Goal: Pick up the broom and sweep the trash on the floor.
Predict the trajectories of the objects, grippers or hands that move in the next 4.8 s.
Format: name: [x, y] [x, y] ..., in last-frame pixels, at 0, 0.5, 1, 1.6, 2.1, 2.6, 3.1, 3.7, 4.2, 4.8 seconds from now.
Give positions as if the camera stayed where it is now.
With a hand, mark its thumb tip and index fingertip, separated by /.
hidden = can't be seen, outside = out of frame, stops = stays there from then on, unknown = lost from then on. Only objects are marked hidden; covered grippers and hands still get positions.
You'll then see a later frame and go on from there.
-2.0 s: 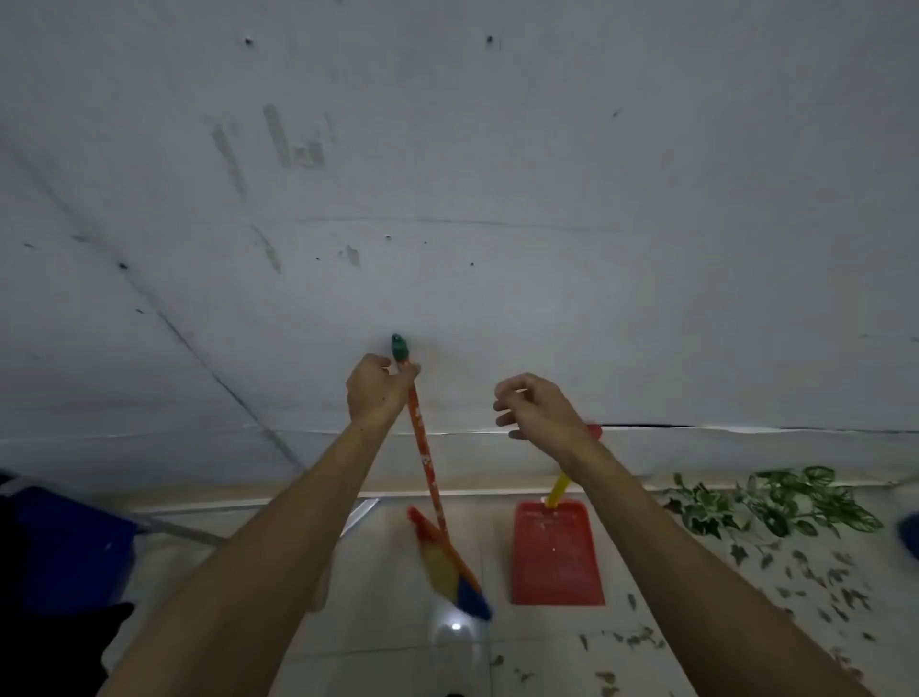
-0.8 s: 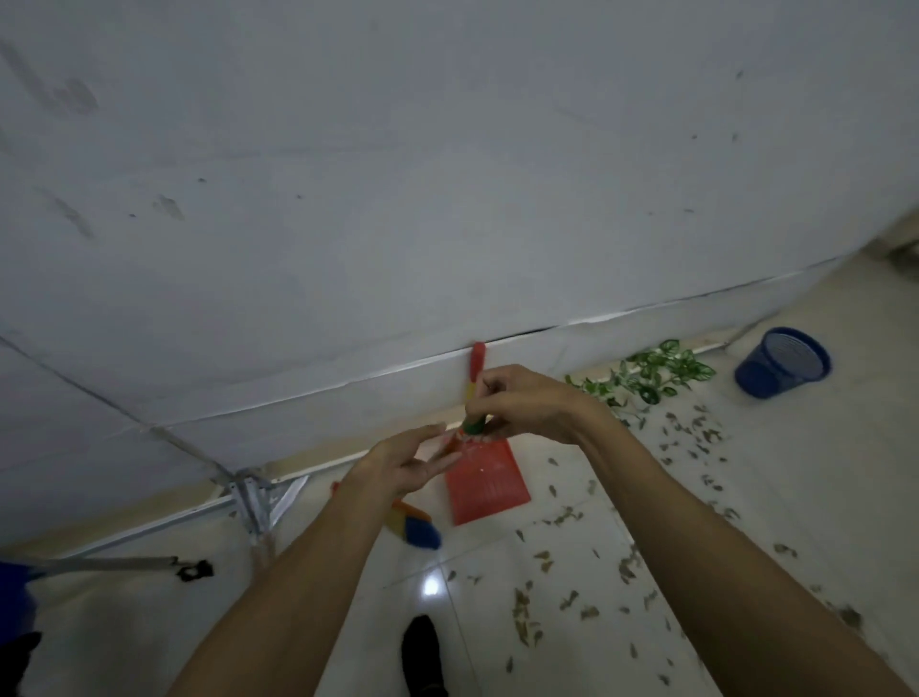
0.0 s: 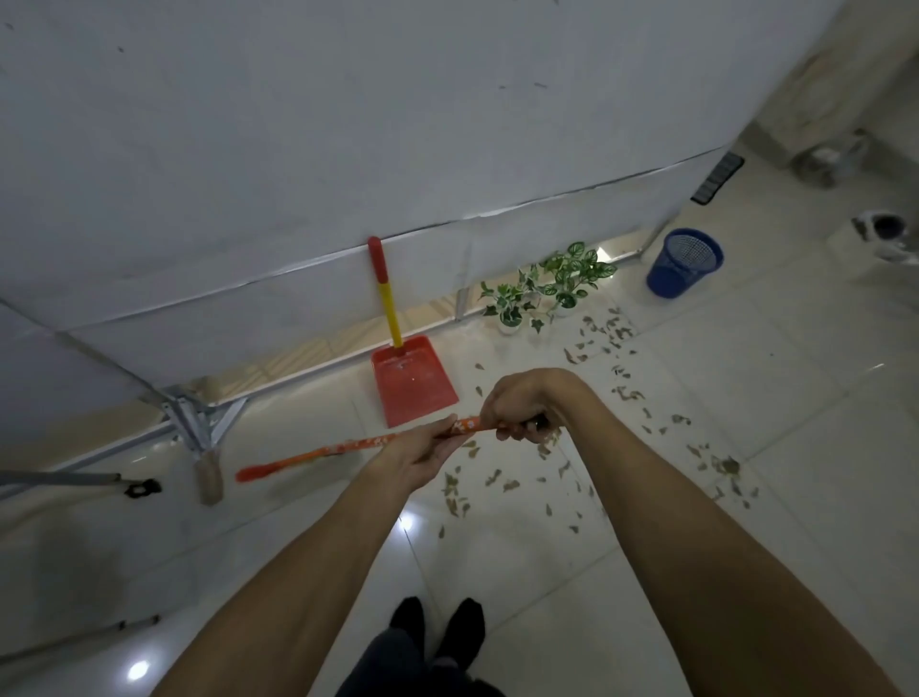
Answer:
orange broom with multicolored bristles: [376, 441] [406, 459] [522, 490] [631, 457] [614, 472] [709, 462] [775, 476] [730, 497] [720, 504] [690, 495]
left hand: [459, 423]/[467, 427] [482, 432]/[488, 433] [552, 474]/[549, 475] [662, 454]/[641, 462] [648, 459]/[640, 469] [680, 465]/[672, 468] [753, 461]/[730, 464] [734, 496]/[713, 501] [741, 497]/[720, 500] [729, 496]/[704, 500]
right hand: [487, 424]/[492, 435] [507, 428]/[507, 424] [576, 465]/[566, 456] [695, 438]/[690, 431] [701, 471]/[694, 473] [798, 469]/[799, 470] [842, 479]/[856, 499] [802, 515]/[772, 497] [790, 517]/[774, 507] [759, 506]/[775, 505]

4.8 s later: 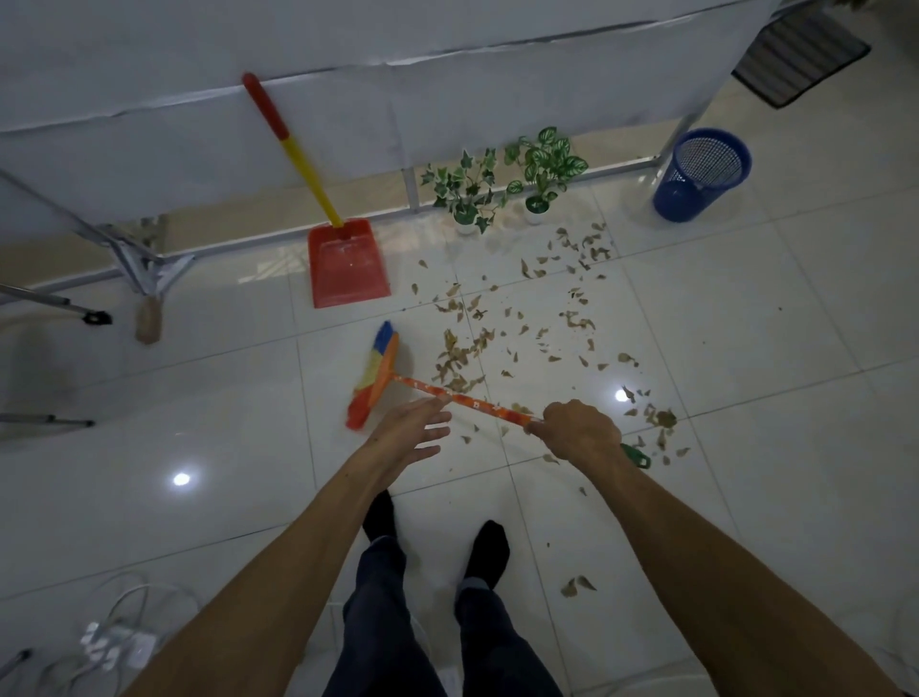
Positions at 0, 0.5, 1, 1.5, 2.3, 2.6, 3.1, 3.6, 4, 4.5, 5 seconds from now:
orange broom with multicolored bristles: [459, 400] [506, 407] [552, 420] [525, 388] [548, 317] [601, 335] [537, 275] [560, 321] [652, 356] [583, 400] [583, 397]
left hand: [448, 397]/[447, 401] [463, 400]/[462, 408] [545, 411]/[540, 414] [499, 365]/[496, 374] [530, 318]/[532, 325] [558, 327]/[553, 335] [550, 302]/[556, 302] [560, 318]/[558, 325] [626, 352]/[621, 356] [573, 391]/[563, 397] [580, 401]/[581, 402]
right hand: [529, 427]/[557, 433] [578, 425]/[595, 430] [632, 456]/[656, 475] [597, 410]/[625, 420] [598, 347]/[614, 365] [676, 369]/[693, 393] [589, 302]/[601, 319] [607, 349]/[620, 366] [727, 398]/[744, 422] [644, 395]/[663, 399] [633, 388]/[656, 386]

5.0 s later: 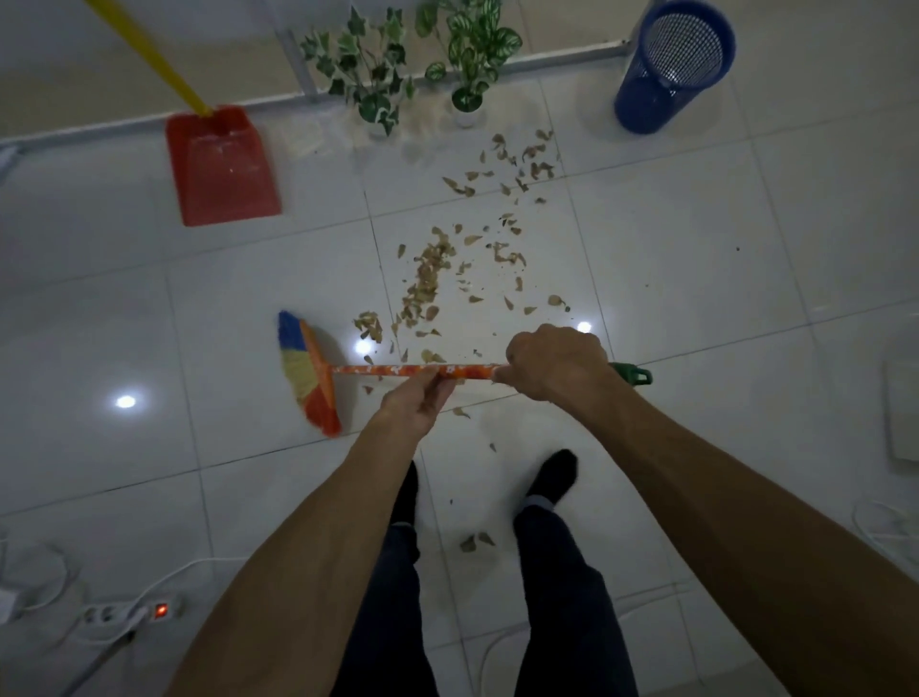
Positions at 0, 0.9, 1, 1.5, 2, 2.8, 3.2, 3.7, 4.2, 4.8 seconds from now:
orange broom with multicolored bristles: [438, 371] [578, 345] [573, 363] [657, 301] [624, 378] [665, 286] [638, 434] [617, 450] [644, 245] [731, 261]
left hand: [444, 371]/[446, 373] [605, 342]/[606, 342] [585, 355]/[591, 355] [670, 295]/[674, 295] [635, 359]/[630, 357] [683, 255]/[643, 283] [647, 385]/[635, 382] [614, 430]/[591, 450] [639, 229]/[626, 229] [708, 250]/[693, 251]
right hand: [490, 367]/[526, 363] [691, 327]/[721, 331] [661, 339]/[685, 325] [755, 274]/[816, 274] [722, 336]/[756, 317] [758, 198]/[767, 185] [699, 339]/[709, 306] [652, 398]/[670, 362] [701, 167]/[697, 138] [751, 185]/[762, 138]

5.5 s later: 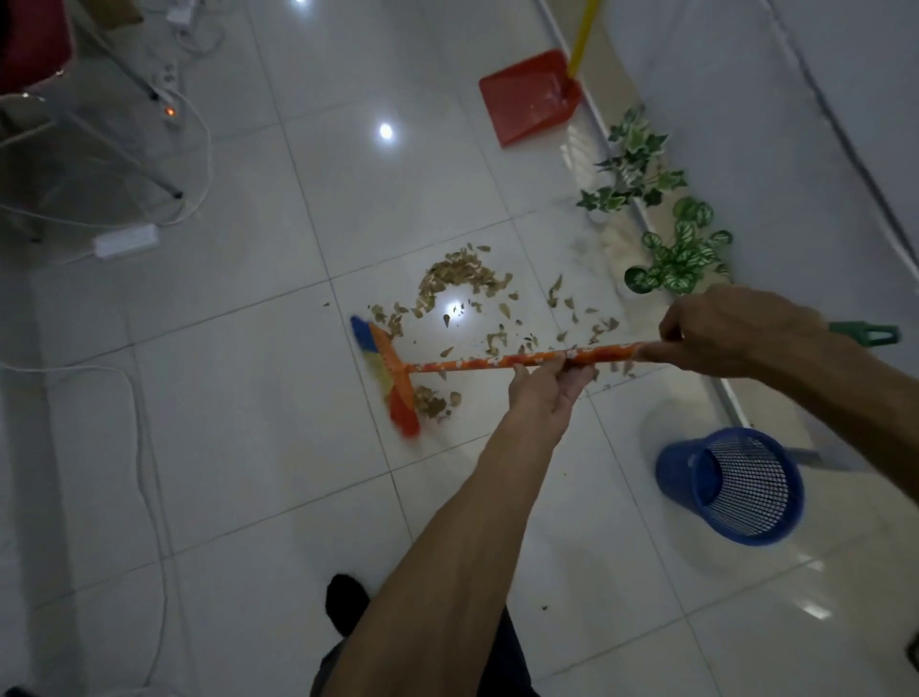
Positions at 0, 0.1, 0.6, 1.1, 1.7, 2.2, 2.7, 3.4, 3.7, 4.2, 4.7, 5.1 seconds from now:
orange broom with multicolored bristles: [538, 359] [515, 351] [391, 311] [489, 293] [473, 289] [412, 220] [369, 213] [273, 241] [321, 200] [490, 255] [412, 191] [433, 105]
left hand: [562, 359]/[521, 363] [547, 350]/[503, 356] [410, 327]/[410, 326] [531, 313]/[537, 318] [483, 314]/[485, 315] [395, 241]/[405, 250] [340, 212]/[360, 219] [202, 232]/[228, 242] [251, 180]/[280, 192] [446, 237]/[465, 245] [370, 143]/[383, 164] outside/[419, 34]
right hand: [624, 348]/[679, 355] [617, 340]/[664, 352] [440, 326]/[474, 343] [565, 308]/[604, 355] [538, 311]/[532, 345] [444, 220]/[454, 229] [369, 205]/[395, 211] [280, 234]/[303, 254] [342, 202]/[354, 216] [507, 260]/[503, 268] [435, 214]/[429, 215] [438, 163]/[466, 163]

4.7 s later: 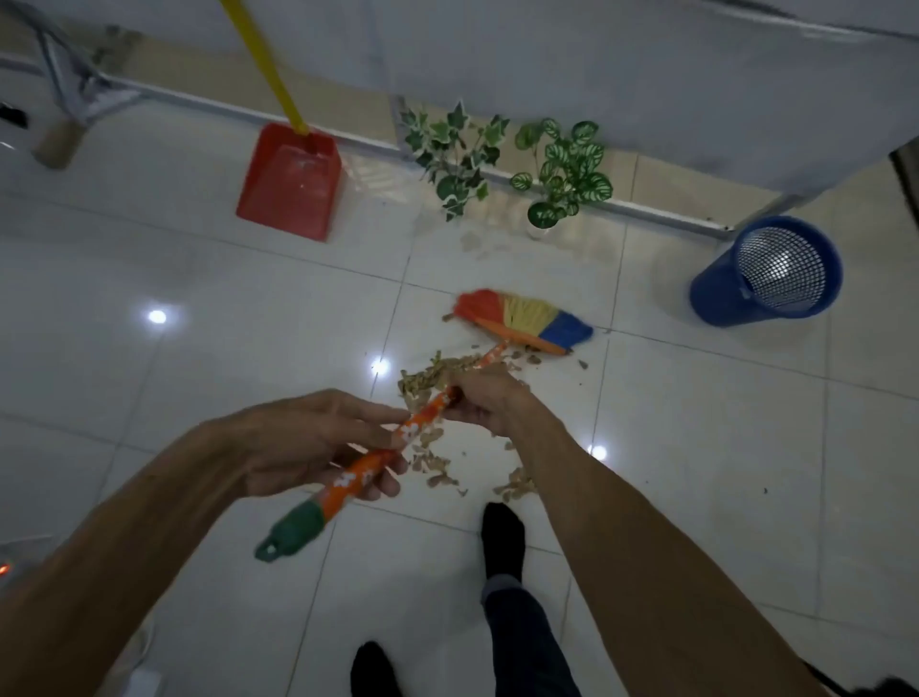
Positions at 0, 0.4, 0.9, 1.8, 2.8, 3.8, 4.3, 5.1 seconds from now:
orange broom with multicolored bristles: [438, 407] [380, 324] [397, 248] [298, 340] [247, 369] [347, 339] [441, 415] [336, 361]
left hand: [406, 441]/[423, 434] [276, 306]/[335, 298] [351, 221]/[359, 207] [212, 339]/[220, 316] [66, 402]/[86, 368] [271, 324]/[294, 290] [349, 396]/[385, 370] [266, 319]/[300, 296]
right hand: [443, 385]/[442, 392] [412, 352]/[420, 318] [428, 279]/[427, 276] [338, 346]/[342, 341] [315, 363]/[330, 348] [380, 358]/[393, 351] [469, 434]/[489, 429] [358, 374]/[377, 373]

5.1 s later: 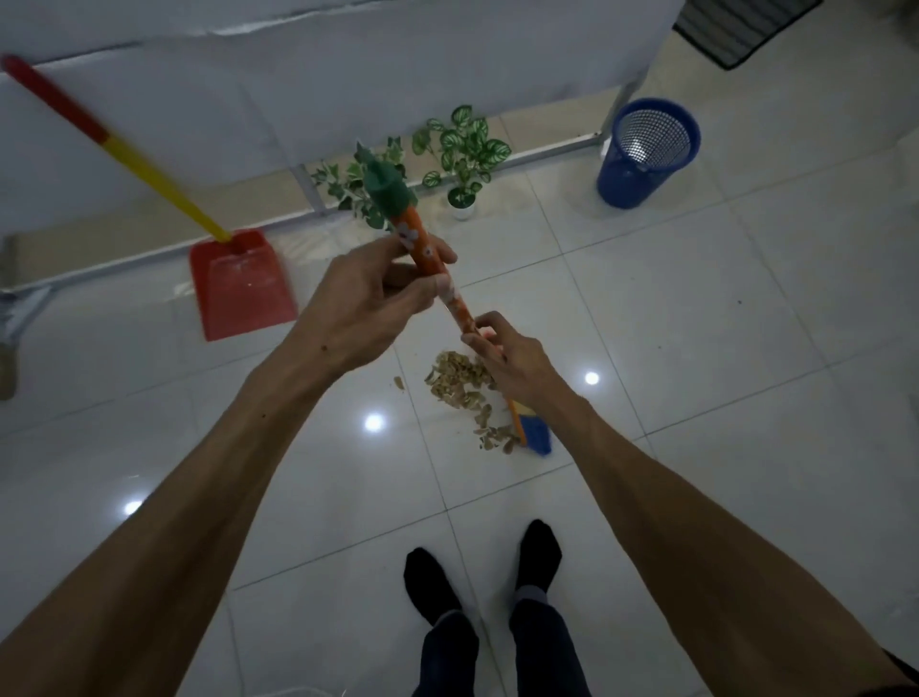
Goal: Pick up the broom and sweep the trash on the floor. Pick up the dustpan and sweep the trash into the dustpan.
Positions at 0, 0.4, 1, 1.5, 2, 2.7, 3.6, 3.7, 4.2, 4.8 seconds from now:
orange broom with multicolored bristles: [464, 316] [437, 275] [454, 323] [478, 266] [485, 163] [415, 201] [357, 299] [344, 268] outside [175, 40]
left hand: [445, 282]/[453, 259] [384, 223]/[399, 182] [431, 264]/[438, 231] [429, 215]/[428, 171] [467, 143]/[421, 59] [407, 116]/[390, 119] [353, 233]/[335, 255] [341, 182]/[316, 209] outside [36, 23]/[24, 14]
right hand: [466, 334]/[469, 333] [447, 302]/[465, 303] [452, 342]/[460, 331] [463, 298]/[469, 278] [489, 196]/[480, 184] [436, 238]/[433, 240] [376, 326]/[378, 334] [365, 300]/[360, 308] outside/[224, 11] [140, 29]/[166, 58]

